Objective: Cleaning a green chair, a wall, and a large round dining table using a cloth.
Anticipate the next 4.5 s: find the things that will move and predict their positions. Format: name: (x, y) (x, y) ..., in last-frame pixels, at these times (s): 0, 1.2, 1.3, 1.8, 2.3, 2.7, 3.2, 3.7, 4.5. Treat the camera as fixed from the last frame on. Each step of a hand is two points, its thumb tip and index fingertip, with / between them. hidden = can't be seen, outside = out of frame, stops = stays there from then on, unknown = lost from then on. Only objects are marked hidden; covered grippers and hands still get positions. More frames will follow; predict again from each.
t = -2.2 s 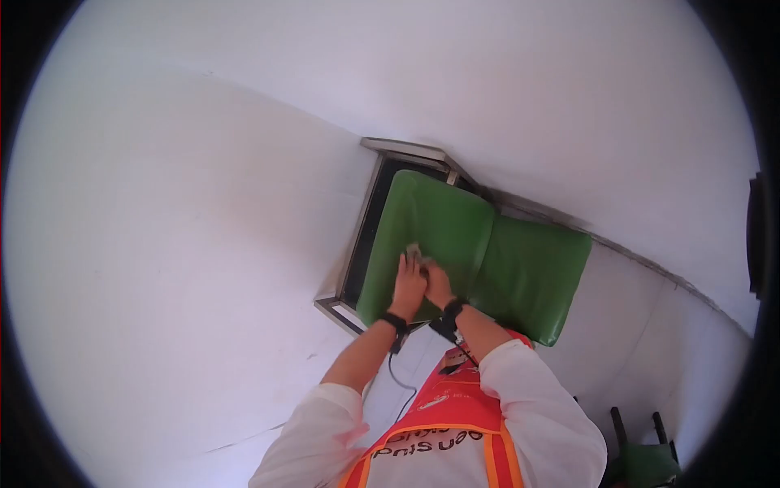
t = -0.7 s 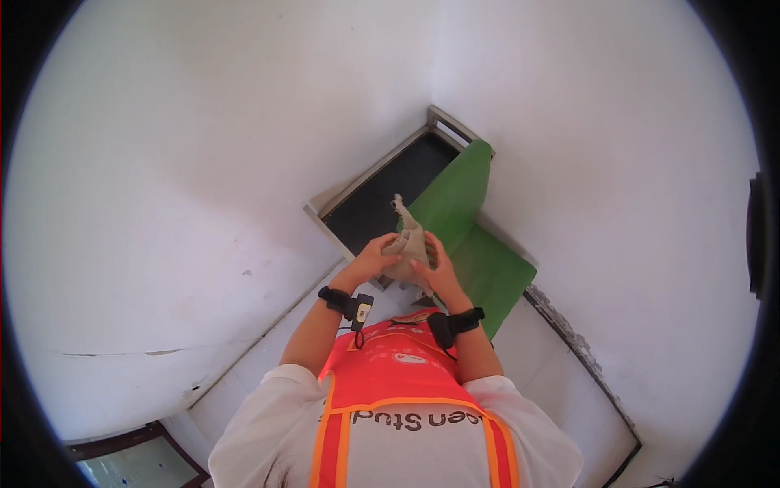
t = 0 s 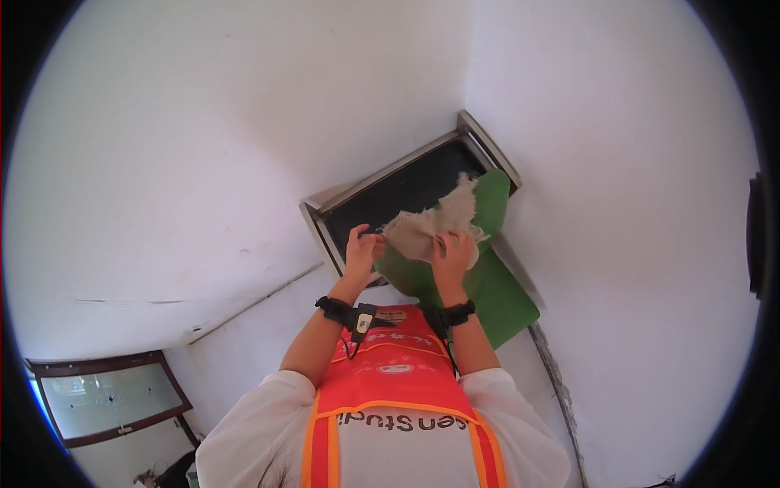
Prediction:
frayed beige cloth: (431, 226) (436, 225) (436, 223) (465, 209) (385, 275) (379, 304) (372, 319) (375, 360) (439, 486)
left hand: (376, 237)/(376, 232) (402, 259)/(403, 228) (407, 256)/(408, 224) (426, 239)/(436, 211) (361, 266)/(389, 254) (368, 276)/(377, 258) (367, 310)/(377, 304) (359, 331)/(386, 339) (433, 487)/(455, 478)
right hand: (438, 242)/(442, 235) (403, 248)/(412, 224) (408, 244)/(417, 219) (432, 234)/(449, 209) (379, 283)/(409, 262) (375, 313)/(395, 299) (372, 341)/(399, 338) (403, 406)/(412, 382) outside/(452, 484)

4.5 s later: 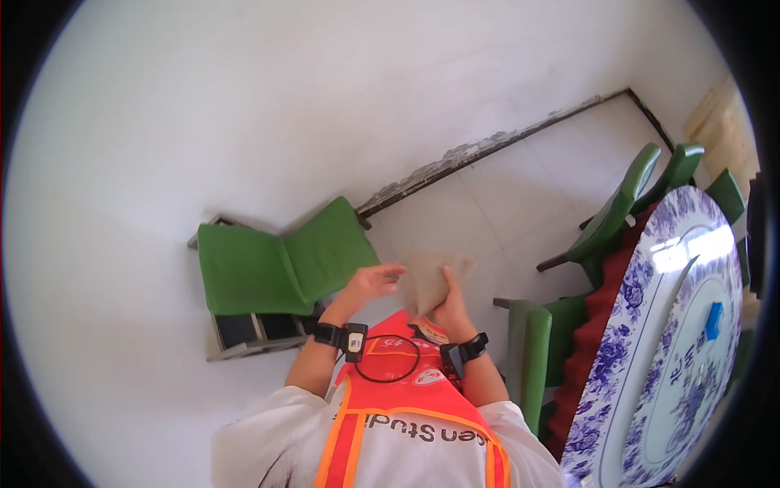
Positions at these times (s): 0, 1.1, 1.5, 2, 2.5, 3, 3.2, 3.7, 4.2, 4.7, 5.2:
frayed beige cloth: (427, 279) (493, 103) (442, 36) (419, 9) outside outside outside (466, 30) (454, 22) (425, 27) (389, 28)
left hand: (393, 286)/(396, 262) (485, 101)/(487, 96) (426, 45)/(416, 32) (429, 24)/(409, 12) (406, 5)/(396, 3) (396, 0)/outside (412, 5)/outside (478, 32)/(479, 24) (461, 30)/(460, 18) (419, 36)/(401, 33) (389, 42)/(366, 37)
right hand: (444, 269)/(432, 264) (517, 109)/(508, 111) (459, 32)/(453, 38) (440, 3)/(433, 7) outside outside outside (491, 33)/(483, 32) (476, 26)/(466, 30) (431, 23)/(426, 32) (394, 22)/(390, 29)

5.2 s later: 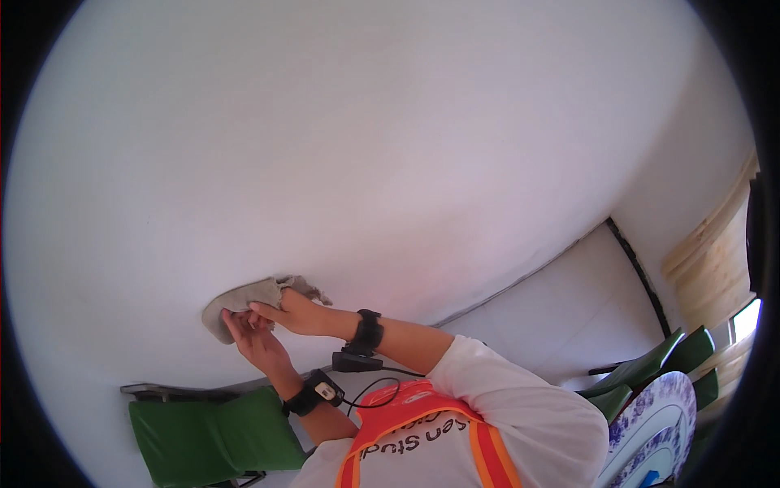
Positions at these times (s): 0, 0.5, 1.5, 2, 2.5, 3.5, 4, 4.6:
frayed beige cloth: (256, 299) (245, 277) (295, 270) (316, 206) (293, 230) (472, 161) (537, 178) (579, 171)
left hand: (256, 326)/(227, 305) (265, 303)/(224, 269) (301, 311)/(266, 272) (315, 290)/(264, 243) (268, 306)/(225, 277) (450, 210)/(454, 178) (516, 222)/(525, 190) (568, 192)/(566, 179)
right hand: (255, 309)/(252, 315) (286, 273)/(266, 284) (300, 272)/(297, 262) (295, 236)/(285, 186) (275, 266)/(251, 231) (469, 168)/(478, 142) (535, 187)/(545, 165) (582, 177)/(588, 158)

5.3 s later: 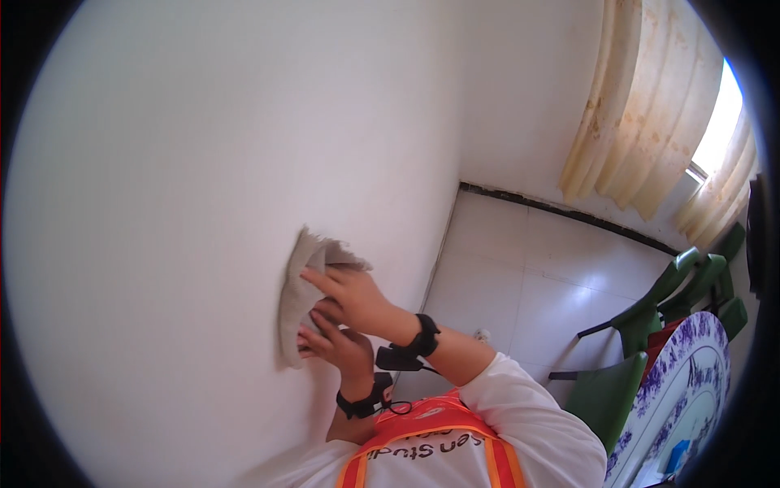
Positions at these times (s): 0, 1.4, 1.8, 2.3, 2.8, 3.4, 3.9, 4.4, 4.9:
frayed beige cloth: (312, 283) (452, 149) (523, 173) (577, 153) (621, 126) (596, 90) (589, 96) (597, 109) (587, 118)
cream floral curtain: (643, 116) (643, 116) (643, 116) (643, 116) (625, 71) (610, 50) (614, 56) (613, 65) (607, 64)
left hand: (344, 317)/(309, 311) (448, 173)/(445, 153) (512, 165)/(505, 155) (562, 143)/(561, 137) (604, 116)/(597, 97) (563, 84)/(560, 85) (560, 84)/(557, 81) (564, 114)/(559, 114) (574, 121)/(567, 115)
right hand: (317, 303)/(300, 267) (458, 156)/(460, 143) (531, 176)/(533, 170) (586, 156)/(590, 152) (618, 130)/(625, 126) (593, 94)/(598, 86) (587, 100)/(592, 92) (597, 111)/(602, 109) (588, 124)/(591, 116)

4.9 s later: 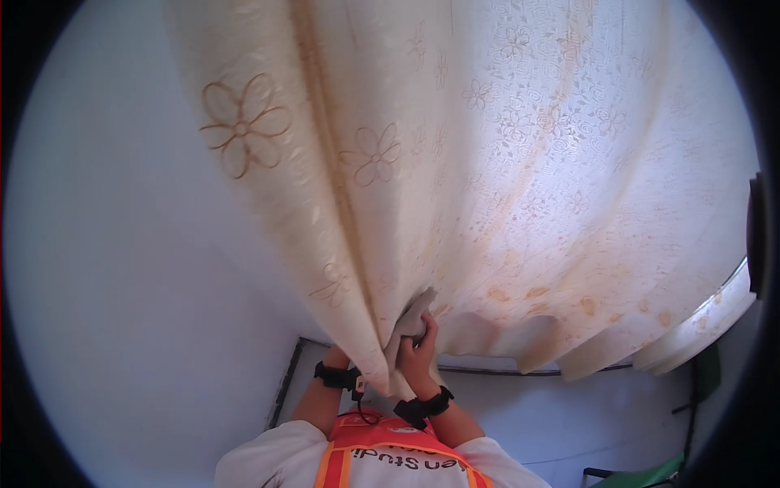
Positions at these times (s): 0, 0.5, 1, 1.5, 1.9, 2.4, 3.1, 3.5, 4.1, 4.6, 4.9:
frayed beige cloth: (409, 322) (406, 291) (389, 256) (370, 261) (361, 275) (603, 359) (434, 257) (592, 293) (426, 295) (637, 401) (575, 417)
cream floral curtain: (457, 183) (463, 173) (406, 162) (329, 164) (384, 162) (640, 248) (609, 213) (670, 316) (618, 271) (680, 323) (677, 358)
left hand: (374, 331)/(369, 311) (359, 311)/(361, 296) (342, 292)/(349, 269) (325, 260)/(330, 266) (397, 321)/(409, 313) (422, 317)/(443, 309) (388, 294)/(398, 285) (368, 296)/(375, 286) (377, 294)/(385, 285) (369, 294)/(374, 288) (379, 295)/(386, 289)
right hand: (409, 335)/(423, 314) (393, 302)/(408, 283) (364, 277)/(376, 257) (367, 274)/(381, 257) (349, 289)/(348, 268) (593, 366)/(618, 366) (440, 277)/(442, 252) (597, 298)/(618, 298) (445, 303)/(443, 284) (627, 414)/(642, 424) (578, 422)/(602, 424)

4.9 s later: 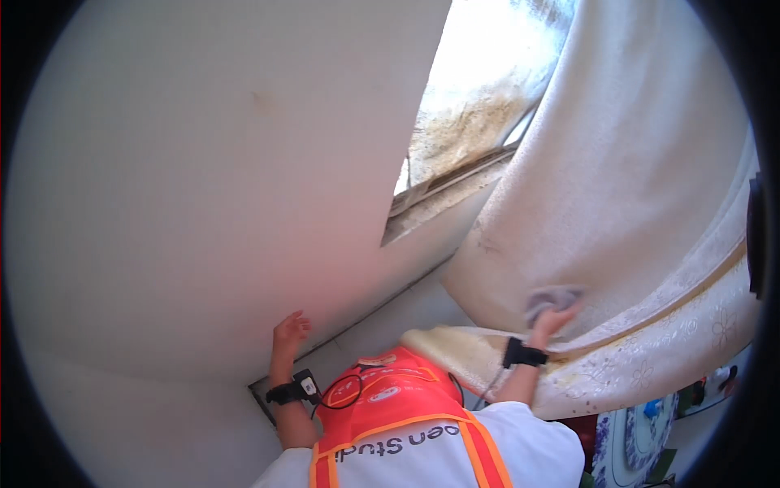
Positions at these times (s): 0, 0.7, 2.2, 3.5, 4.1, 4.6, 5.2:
frayed beige cloth: (552, 305) (358, 225) (233, 280) (271, 273) (288, 287) (326, 272) (407, 243)
cream floral curtain: (615, 220) (571, 175) (571, 175) (563, 92) (602, 169) (600, 153) (597, 140)
left hand: (302, 322)/(303, 311) (273, 316)/(271, 296) (234, 317)/(216, 295) (252, 284)/(248, 259) (274, 283)/(274, 259) (305, 287)/(310, 264) (392, 256)/(401, 240)
right hand: (557, 307)/(579, 296) (352, 235)/(363, 219) (235, 289)/(213, 277) (599, 204)/(612, 181) unknown

